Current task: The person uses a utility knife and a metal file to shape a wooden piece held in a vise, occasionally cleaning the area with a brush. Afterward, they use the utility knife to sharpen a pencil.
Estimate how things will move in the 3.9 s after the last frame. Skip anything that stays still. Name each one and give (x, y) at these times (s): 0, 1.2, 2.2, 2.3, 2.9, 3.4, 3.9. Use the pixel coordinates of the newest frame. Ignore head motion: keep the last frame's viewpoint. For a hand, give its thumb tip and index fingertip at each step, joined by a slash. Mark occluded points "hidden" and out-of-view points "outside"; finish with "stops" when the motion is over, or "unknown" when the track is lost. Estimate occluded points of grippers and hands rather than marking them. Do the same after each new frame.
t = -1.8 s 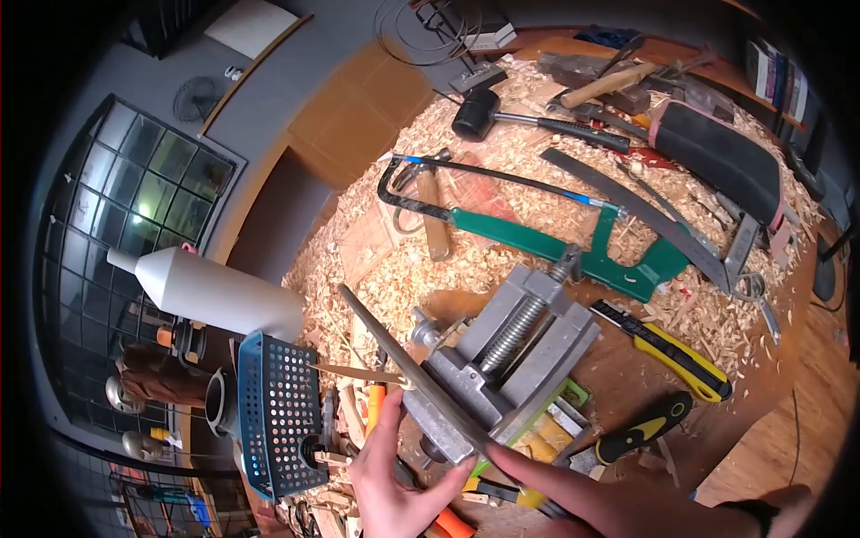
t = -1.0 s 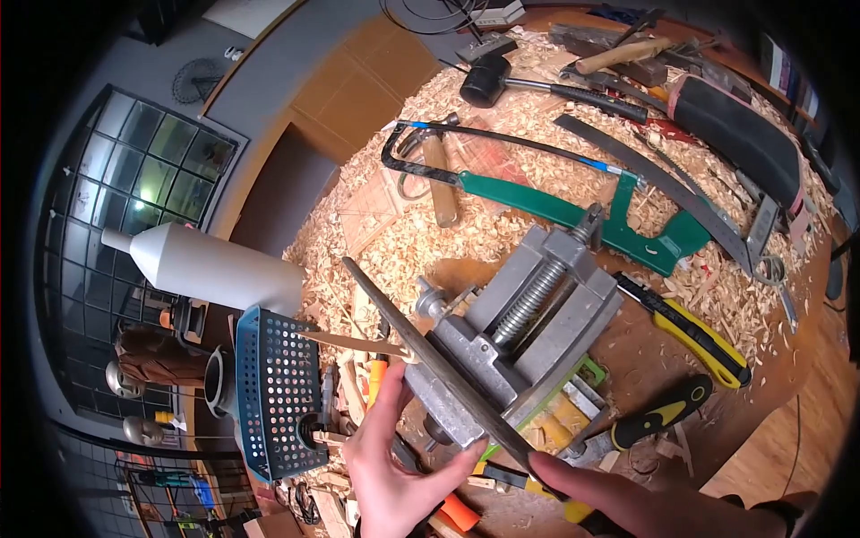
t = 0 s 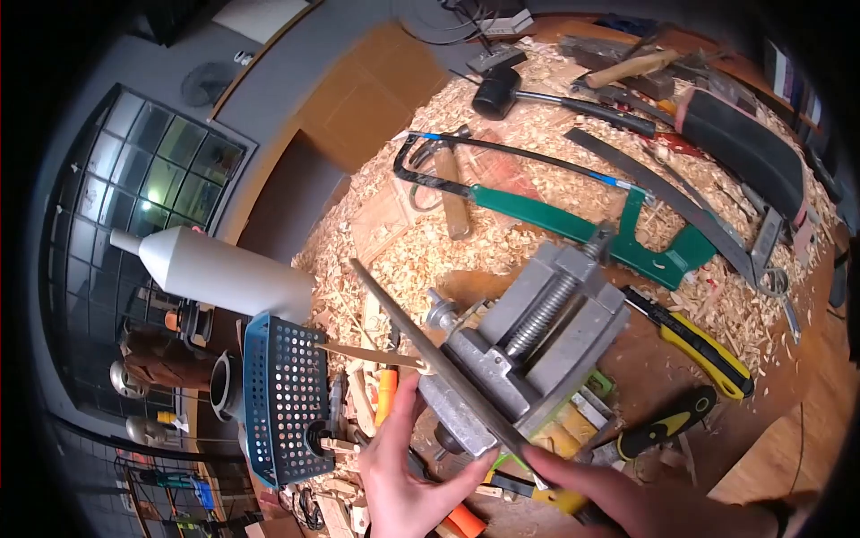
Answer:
long metal file with yellow and black handle: (473, 399) (469, 394) (470, 404) (462, 392) (472, 419) (450, 393) (462, 405)
left hand: (477, 456)/(396, 376) (480, 456)/(403, 377) (479, 455)/(407, 373) (481, 454)/(411, 372) (487, 444)/(412, 369) stops
right hand: (540, 509)/(503, 420) (598, 515)/(533, 447) (584, 533)/(532, 454) (564, 522)/(521, 441) outside/(525, 480) (538, 533)/(500, 451) outside/(523, 487)

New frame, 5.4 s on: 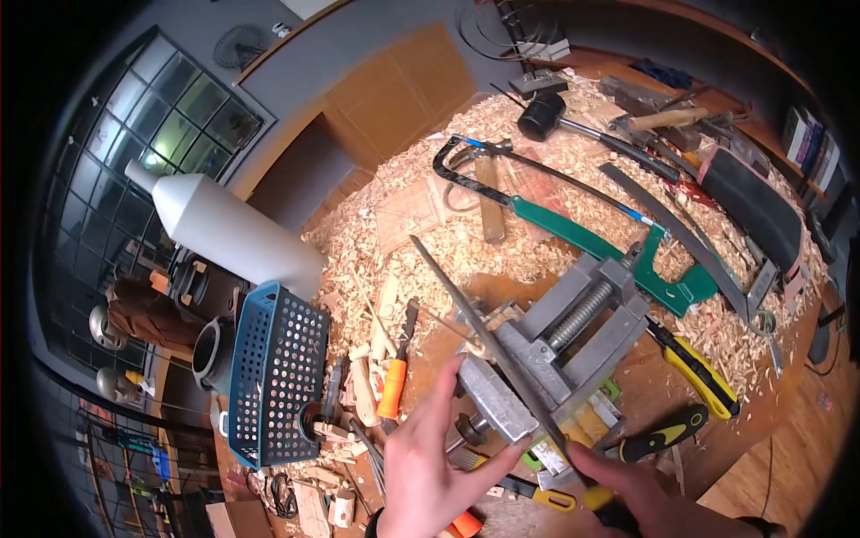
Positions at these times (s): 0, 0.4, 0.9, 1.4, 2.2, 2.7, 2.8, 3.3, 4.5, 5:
long metal file with yellow and black handle: (519, 381) (502, 368) (506, 340) (518, 371) (505, 350) (530, 383) (551, 426) (689, 399) (619, 377) (587, 384)
left hand: (508, 447)/(451, 357) (514, 450)/(448, 362) (513, 452)/(446, 364) (501, 452)/(435, 365) (502, 448)/(437, 364) (499, 446)/(436, 362) (499, 446)/(439, 363) (476, 380)/(465, 332) (464, 379)/(472, 329) unknown
right hand: (599, 517)/(563, 436) (544, 489)/(517, 396) (611, 472)/(555, 389) (615, 501)/(578, 425) (603, 474)/(555, 401) (611, 522)/(578, 443) outside/(616, 488) outside/(714, 494) outside/(682, 484) unknown

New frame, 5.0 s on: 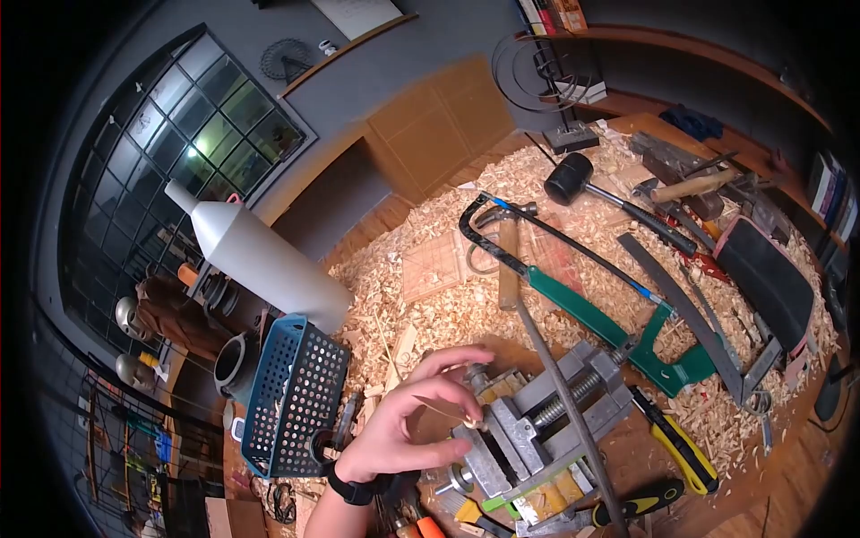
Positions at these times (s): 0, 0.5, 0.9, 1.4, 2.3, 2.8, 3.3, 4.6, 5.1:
long metal file with yellow and black handle: (564, 456) (530, 458) (529, 463) (520, 453) (515, 450) (521, 468) hidden (514, 471) (503, 453)

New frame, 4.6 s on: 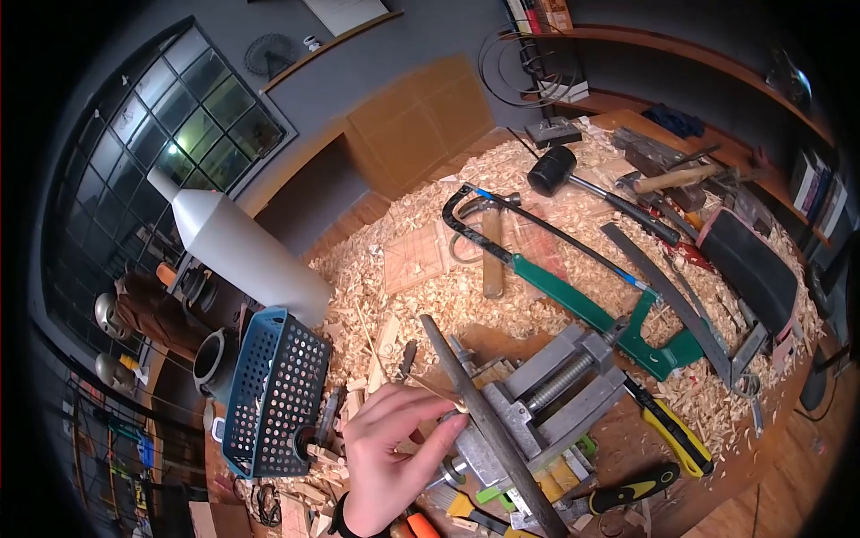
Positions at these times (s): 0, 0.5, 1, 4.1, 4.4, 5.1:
long metal file with yellow and black handle: (511, 457) (499, 437) (487, 415) hidden (483, 488) (720, 347)

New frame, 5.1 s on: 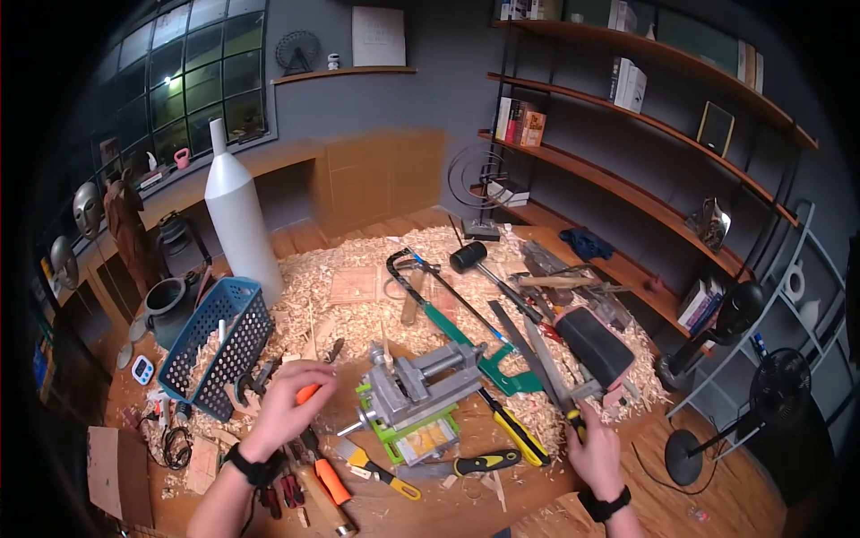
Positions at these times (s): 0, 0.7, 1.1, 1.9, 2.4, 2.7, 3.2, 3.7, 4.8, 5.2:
small yellow and black brush: (379, 472) (379, 472) (379, 472) (379, 478) (474, 431) (461, 367) (419, 315) (380, 346) (332, 334) (399, 348)
left hand: (331, 392)/(333, 386) (315, 408)/(299, 352) (247, 392)/(247, 362) (407, 412)/(374, 358) (373, 410)/(357, 333) (327, 433)/(319, 382) (293, 438)/(285, 403) (291, 447)/(282, 411) (297, 438)/(289, 398) (313, 432)/(308, 398)
right hand: (574, 431)/(582, 403) (342, 400)/(322, 370) (390, 484)/(390, 474) (403, 492)/(397, 476) (528, 430)/(511, 431) (498, 369)/(492, 361) (426, 281)/(427, 295) (376, 319)/(384, 323) (314, 309)/(334, 310) (402, 315)/(402, 322)

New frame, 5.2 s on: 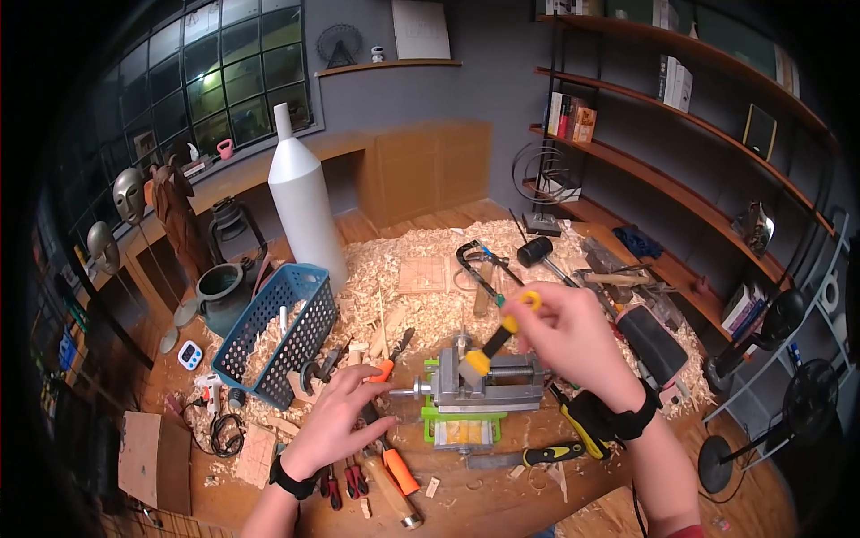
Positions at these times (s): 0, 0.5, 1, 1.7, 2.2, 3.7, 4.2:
small yellow and black brush: (497, 339) (507, 311) (524, 305) (527, 310) (431, 323) hidden (550, 301)
right hand: (509, 307)/(504, 313) (526, 290)/(517, 298) (541, 289)/(530, 295) (551, 295)/(540, 299) (424, 288)/(429, 290) (424, 254)/(429, 256) (579, 280)/(571, 286)

